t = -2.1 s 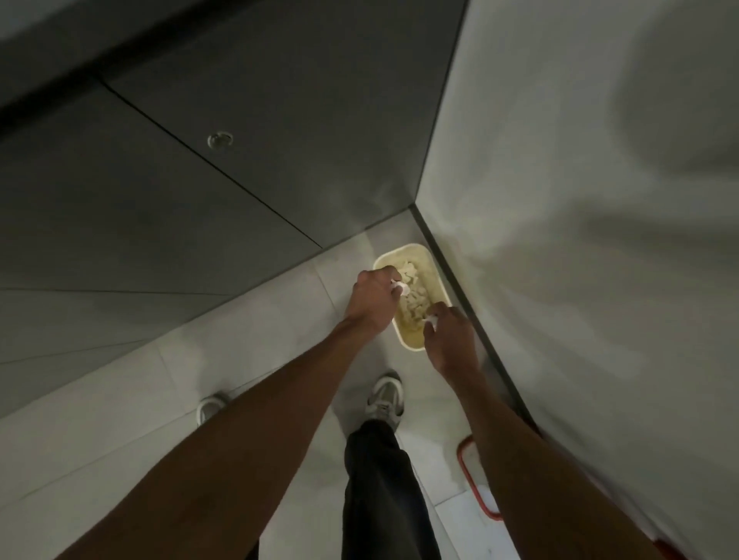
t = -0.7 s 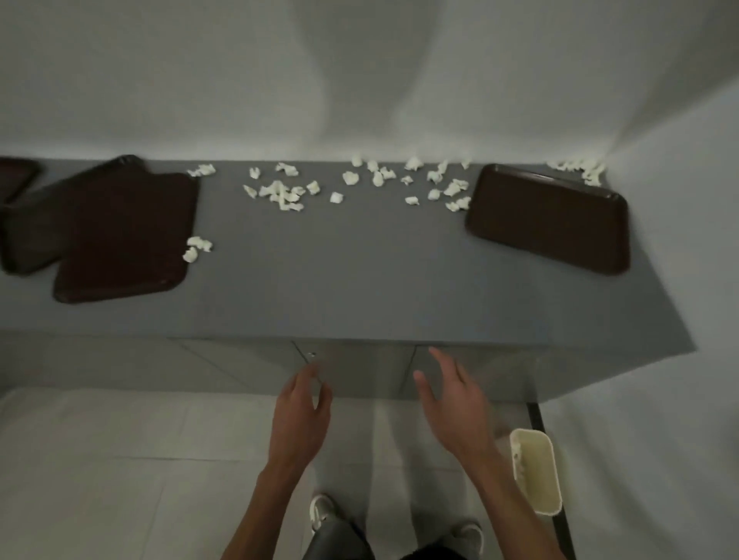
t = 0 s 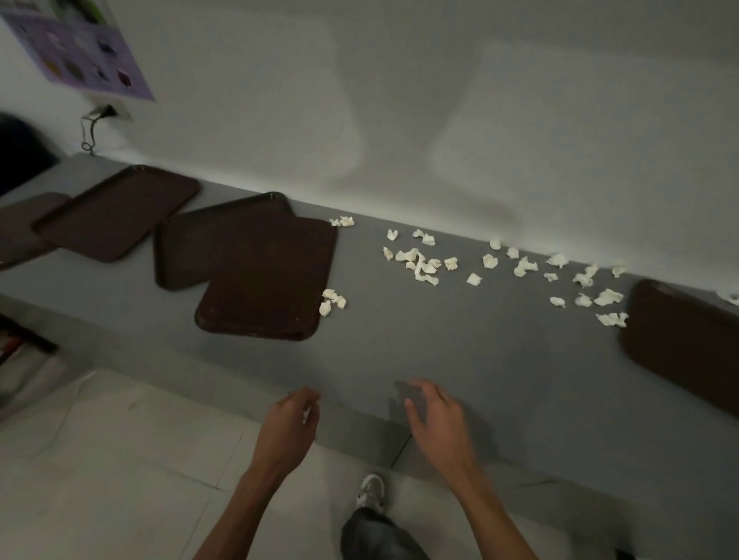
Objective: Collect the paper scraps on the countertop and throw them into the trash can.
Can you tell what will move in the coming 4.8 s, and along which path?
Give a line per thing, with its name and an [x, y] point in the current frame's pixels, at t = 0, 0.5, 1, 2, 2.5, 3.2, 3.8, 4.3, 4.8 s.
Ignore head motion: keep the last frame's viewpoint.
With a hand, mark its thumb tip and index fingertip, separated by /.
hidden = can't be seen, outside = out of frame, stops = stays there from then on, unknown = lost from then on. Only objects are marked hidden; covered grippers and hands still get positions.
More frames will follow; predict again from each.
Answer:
white paper scrap: [326, 308] [326, 307] [342, 322] [374, 350] [524, 461] outside outside hidden hidden
white paper scrap: [335, 298] [332, 297] [336, 302] [454, 377] [620, 543] outside outside hidden hidden
left hand: [313, 410]/[319, 402] [320, 307]/[323, 301] [321, 310]/[331, 301] [372, 344]/[375, 339] [539, 470]/[543, 470] outside outside outside outside
right hand: [408, 402]/[410, 386] [339, 300]/[333, 285] [339, 300]/[338, 303] [447, 373]/[445, 368] [636, 554]/[641, 549] outside outside outside outside

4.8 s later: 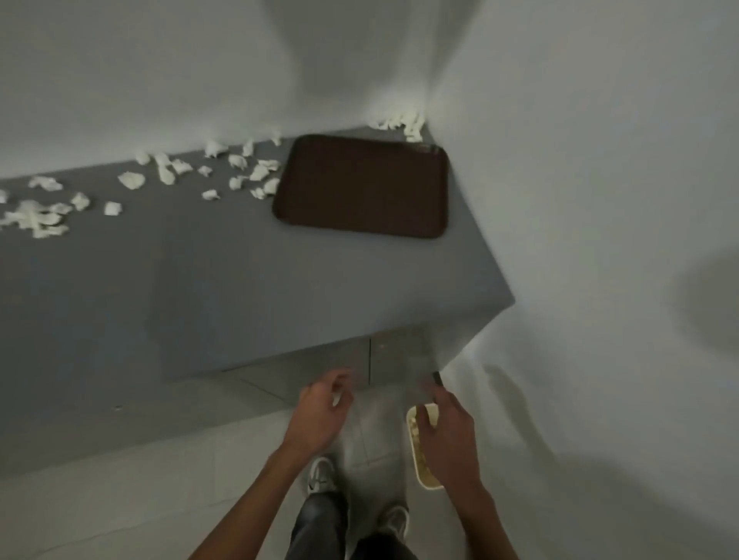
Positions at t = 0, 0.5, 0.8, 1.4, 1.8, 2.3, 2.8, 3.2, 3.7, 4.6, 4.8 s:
white paper scrap: outside outside outside outside outside outside outside outside [98, 326] [386, 408] [405, 411]
white paper scrap: [2, 196] [2, 196] [2, 196] [2, 196] [2, 196] [3, 213] [3, 230] [13, 237] [152, 348] [421, 461] [435, 457]
left hand: [349, 392]/[351, 376] [125, 406]/[120, 389] outside outside outside outside outside outside [46, 345]/[67, 333] [382, 418]/[377, 414] [410, 420]/[400, 415]
right hand: [420, 407]/[419, 385] [253, 383]/[248, 368] [109, 389]/[90, 376] outside outside outside outside outside [111, 352]/[109, 348] [413, 453]/[417, 445] [431, 453]/[431, 446]

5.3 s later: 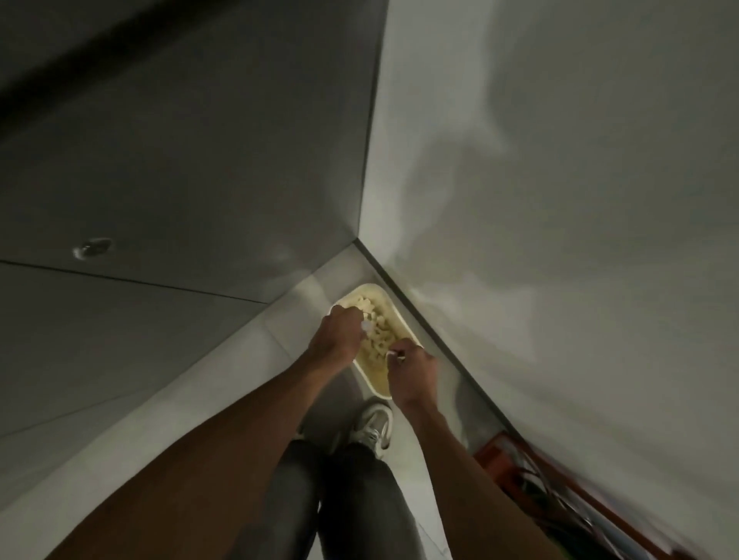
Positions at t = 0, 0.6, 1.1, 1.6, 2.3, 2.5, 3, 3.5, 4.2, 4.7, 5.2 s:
white paper scrap: outside outside outside outside outside outside outside outside outside outside [287, 469]
white paper scrap: outside outside outside outside outside outside outside outside outside outside [443, 465]
left hand: [365, 325]/[360, 321] [343, 334]/[346, 310] [85, 506]/[109, 412] unknown
right hand: [393, 354]/[388, 349] [390, 358]/[390, 330] [274, 447]/[260, 369] unknown

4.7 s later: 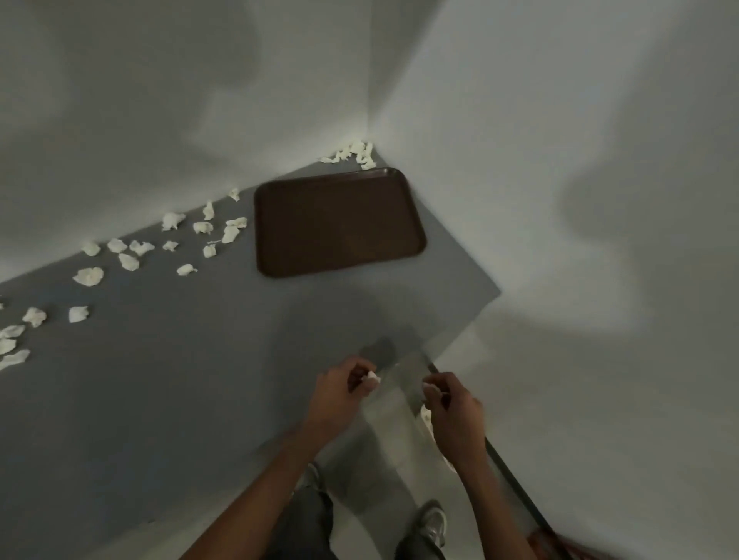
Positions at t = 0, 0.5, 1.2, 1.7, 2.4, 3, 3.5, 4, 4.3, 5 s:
white paper scrap: [373, 378] [455, 450] [453, 429] hidden hidden hidden hidden hidden hidden hidden
white paper scrap: [431, 388] [509, 461] [462, 440] hidden hidden hidden hidden hidden hidden hidden
bunch of white paper scraps: [337, 156] [337, 156] [337, 156] [337, 156] [337, 156] [337, 156] [337, 156] [348, 154] [342, 154] [395, 227]
bunch of white paper scraps: [367, 158] [367, 158] [367, 158] [367, 158] [367, 158] [367, 158] [365, 158] [368, 162] [378, 162] [444, 257]
left hand: [374, 383]/[373, 376] [474, 454]/[472, 446] [458, 431]/[452, 419] [443, 420]/[440, 407] [346, 366]/[346, 357] [339, 231]/[341, 224] [340, 171]/[342, 165] [346, 162]/[349, 147] [339, 157]/[342, 155] [402, 231]/[403, 225]
right hand: [428, 388]/[424, 386] [509, 461]/[505, 452] [474, 446]/[473, 436] [477, 428]/[475, 419] [443, 341]/[437, 336] [402, 219]/[399, 213] [369, 158]/[363, 149] [370, 153]/[369, 151] [384, 156]/[381, 151] [450, 253]/[456, 252]

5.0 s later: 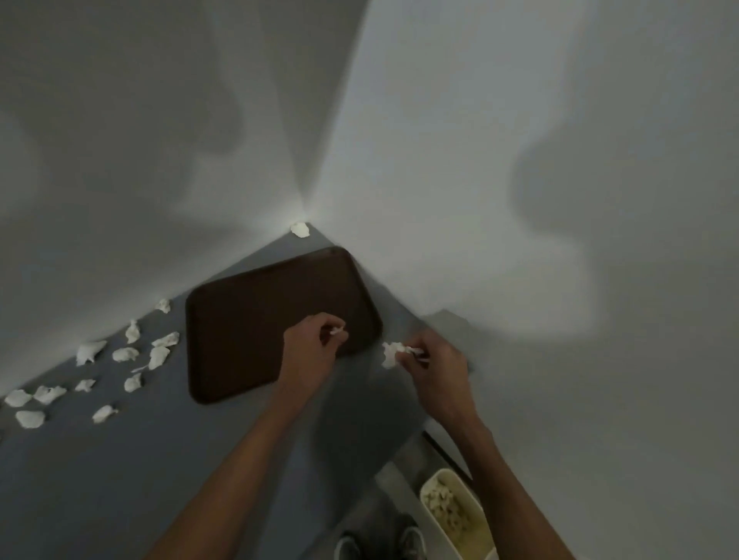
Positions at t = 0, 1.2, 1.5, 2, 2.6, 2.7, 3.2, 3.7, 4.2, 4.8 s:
bunch of white paper scraps: [337, 329] [465, 513] [455, 506] hidden hidden hidden hidden hidden hidden hidden
bunch of white paper scraps: [398, 351] [492, 534] [475, 528] hidden hidden hidden hidden hidden hidden hidden
white paper scrap: [300, 230] [300, 230] [300, 230] [300, 230] [300, 230] [300, 230] [300, 230] [300, 230] [309, 232] [315, 248]
white paper scrap: [389, 360] hidden hidden hidden [326, 341] [326, 341] [326, 341] [326, 329] [340, 282] [352, 293]
left hand: [343, 335]/[344, 328] [468, 520]/[469, 515] [457, 514]/[456, 502] [448, 525]/[448, 506] [418, 556]/[419, 538] [389, 549]/[392, 531] [273, 450]/[277, 438] [271, 319]/[275, 309] [307, 242]/[309, 224] [314, 247]/[309, 237]
right hand: [400, 355]/[406, 356] [497, 536]/[497, 529] [478, 531]/[477, 521] [489, 548]/[488, 524] [487, 546]/[477, 519] [463, 530]/[455, 503] [359, 407]/[358, 391] [326, 332]/[320, 330] [342, 285]/[336, 280] [351, 294]/[361, 290]

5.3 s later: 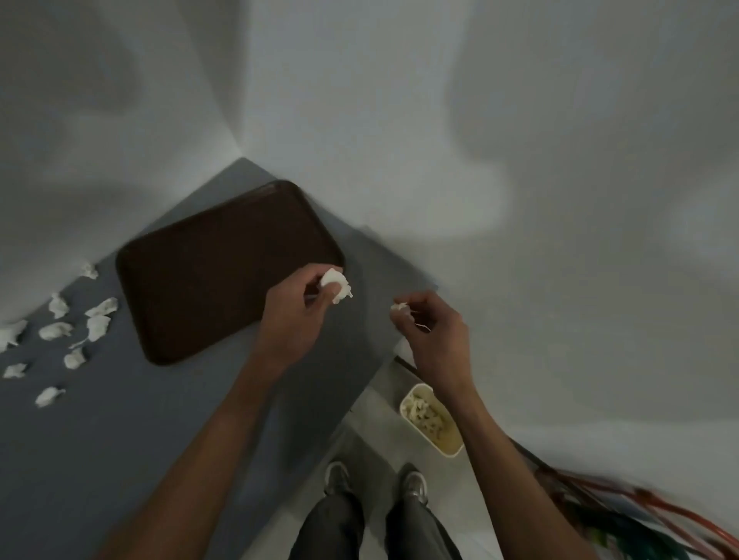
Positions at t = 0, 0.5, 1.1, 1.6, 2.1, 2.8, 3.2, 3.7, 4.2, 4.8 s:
white paper scrap: [336, 285] [462, 418] [433, 434] [426, 421] hidden hidden hidden hidden hidden hidden
white paper scrap: [401, 309] [502, 425] [467, 444] [441, 434] hidden hidden hidden hidden hidden hidden
white paper scrap: [48, 396] [48, 396] [48, 396] [48, 396] [48, 396] [48, 396] [48, 396] [48, 396] [48, 396] [84, 399]
white paper scrap: [75, 358] [75, 358] [75, 358] [75, 358] [75, 358] [75, 358] [75, 358] [75, 358] [65, 361] [135, 395]
left hand: [335, 288]/[341, 274] [468, 421]/[463, 413] [434, 432]/[431, 434] [427, 424]/[421, 414] [419, 432]/[411, 413] outside outside [75, 521]/[72, 511] [29, 442]/[22, 433] [71, 416]/[75, 403]
right hand: [397, 311]/[399, 303] [504, 426]/[515, 428] [467, 443]/[468, 441] [444, 442]/[445, 425] [450, 440]/[451, 426] outside/[377, 542] outside [156, 459]/[143, 433] [74, 378]/[53, 373] [138, 400]/[127, 394]

